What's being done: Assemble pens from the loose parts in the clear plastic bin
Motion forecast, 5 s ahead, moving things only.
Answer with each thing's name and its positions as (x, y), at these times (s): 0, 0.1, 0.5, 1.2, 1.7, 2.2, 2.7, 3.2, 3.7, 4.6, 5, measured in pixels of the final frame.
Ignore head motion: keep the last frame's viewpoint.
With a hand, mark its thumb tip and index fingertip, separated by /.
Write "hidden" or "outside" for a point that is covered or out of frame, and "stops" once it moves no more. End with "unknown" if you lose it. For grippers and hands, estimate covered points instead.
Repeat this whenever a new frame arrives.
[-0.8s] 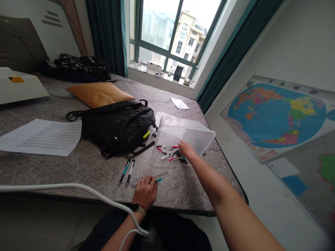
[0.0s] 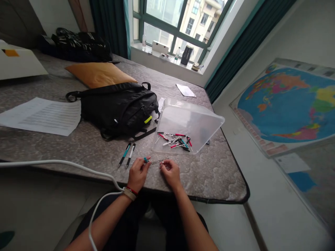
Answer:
teal pen barrel with black grip: (147, 161) (146, 160) (147, 159) (155, 160) (150, 158) (151, 159) (154, 161) (152, 161) (151, 159) (161, 164) (161, 162)
left hand: (150, 162)/(151, 158) (151, 161)/(150, 157) (152, 159)/(151, 158) (159, 166)/(158, 162) (155, 161)/(151, 159) (157, 162)/(153, 160) (158, 165)/(156, 163) (156, 164)/(154, 161) (156, 162)/(154, 160) (160, 168)/(160, 167) (159, 167)/(160, 167)
right hand: (162, 164)/(162, 163) (161, 165)/(161, 163) (162, 163)/(163, 162) (160, 166)/(158, 164) (164, 162)/(165, 161) (172, 159)/(168, 156) (160, 164)/(157, 164) (161, 166)/(162, 171) (171, 159)/(169, 157) (180, 155)/(179, 153) (179, 145)/(176, 145)

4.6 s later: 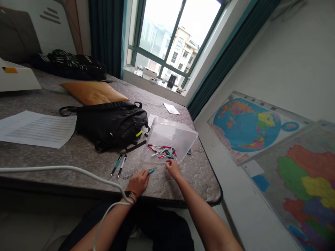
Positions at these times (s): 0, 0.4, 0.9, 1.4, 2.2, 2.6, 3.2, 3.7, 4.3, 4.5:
teal pen barrel with black grip: (150, 172) (150, 171) (151, 171) (149, 171) (148, 171) (151, 188) outside outside outside outside
thin white ink refill: hidden hidden (157, 164) (158, 169) hidden hidden hidden outside outside (101, 243)
left hand: (150, 176)/(150, 176) (149, 175)/(149, 175) (149, 175)/(149, 175) (150, 176)/(148, 173) (148, 174)/(146, 173) (156, 192)/(155, 194) outside outside outside outside/(132, 246)
right hand: (167, 164)/(166, 163) (166, 156)/(164, 156) (163, 160)/(163, 162) (163, 165)/(162, 168) (152, 177)/(156, 174) (179, 190)/(175, 191) (162, 234)/(154, 241) (140, 250)/outside outside outside

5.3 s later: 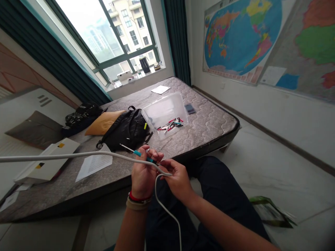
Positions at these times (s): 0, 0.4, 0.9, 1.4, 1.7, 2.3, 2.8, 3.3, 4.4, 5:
teal pen barrel with black grip: (144, 157) (146, 155) (148, 155) (153, 155) (154, 154) (159, 155) (150, 157) (150, 158) (150, 160) (153, 156)
thin white ink refill: (128, 149) (129, 146) (133, 146) (139, 144) (140, 143) (146, 146) (137, 150) (137, 151) hidden hidden
left hand: (144, 150)/(148, 148) (145, 149)/(150, 146) (149, 148)/(153, 146) (155, 148)/(159, 146) (159, 148)/(163, 146) (165, 149)/(168, 145) (142, 146)/(150, 146) (140, 148)/(150, 144) (145, 153)/(150, 152) (147, 151)/(153, 149)
right hand: (159, 168)/(158, 166) (160, 165)/(158, 163) (164, 162)/(160, 164) (166, 161)/(164, 167) (167, 161)/(163, 162) (172, 159)/(166, 161) (166, 162)/(163, 162) (168, 164)/(168, 163) (171, 162)/(167, 170) (172, 163)/(168, 170)

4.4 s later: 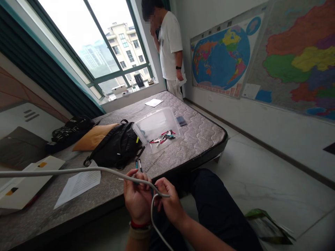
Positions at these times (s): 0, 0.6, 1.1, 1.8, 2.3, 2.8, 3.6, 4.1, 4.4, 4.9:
teal pen barrel with black grip: (137, 181) (140, 177) (141, 180) (141, 184) (150, 175) (151, 166) (152, 158) stops
small white pen plunger: hidden hidden hidden hidden hidden hidden hidden hidden (149, 144) (145, 152)
left hand: (131, 175)/(136, 172) (134, 171)/(140, 169) (133, 172)/(142, 173) (132, 176)/(142, 178) (147, 167)/(153, 170) unknown
right hand: (159, 181)/(156, 191) (161, 183)/(157, 190) (159, 183)/(159, 192) (159, 188)/(161, 194) (167, 177)/(163, 189) (174, 149)/(173, 152) (157, 138)/(157, 139) (156, 140)/(157, 140) (147, 141)/(149, 141) (146, 148)/(148, 148)

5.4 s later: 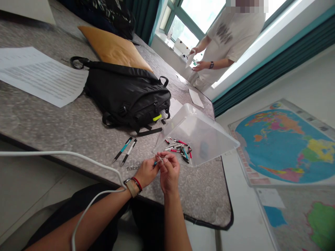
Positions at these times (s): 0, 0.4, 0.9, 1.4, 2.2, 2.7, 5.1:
left hand: (161, 162)/(161, 166) (162, 163)/(161, 165) (160, 162)/(164, 161) (162, 166)/(162, 167) (162, 167)/(159, 164) (161, 169)/(158, 165) unknown
right hand: (165, 159)/(167, 159) (163, 160)/(164, 160) (161, 161)/(161, 160) (163, 169)/(166, 161) (176, 191)/(176, 181) (175, 191)/(176, 182) unknown

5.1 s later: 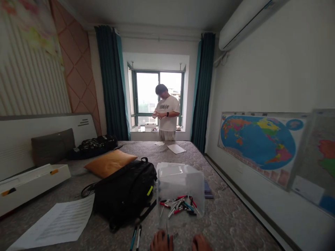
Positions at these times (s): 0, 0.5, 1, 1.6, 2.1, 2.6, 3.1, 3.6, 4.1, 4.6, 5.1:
black pen top with clip: hidden hidden hidden hidden hidden hidden hidden hidden hidden (179, 198) (181, 218)

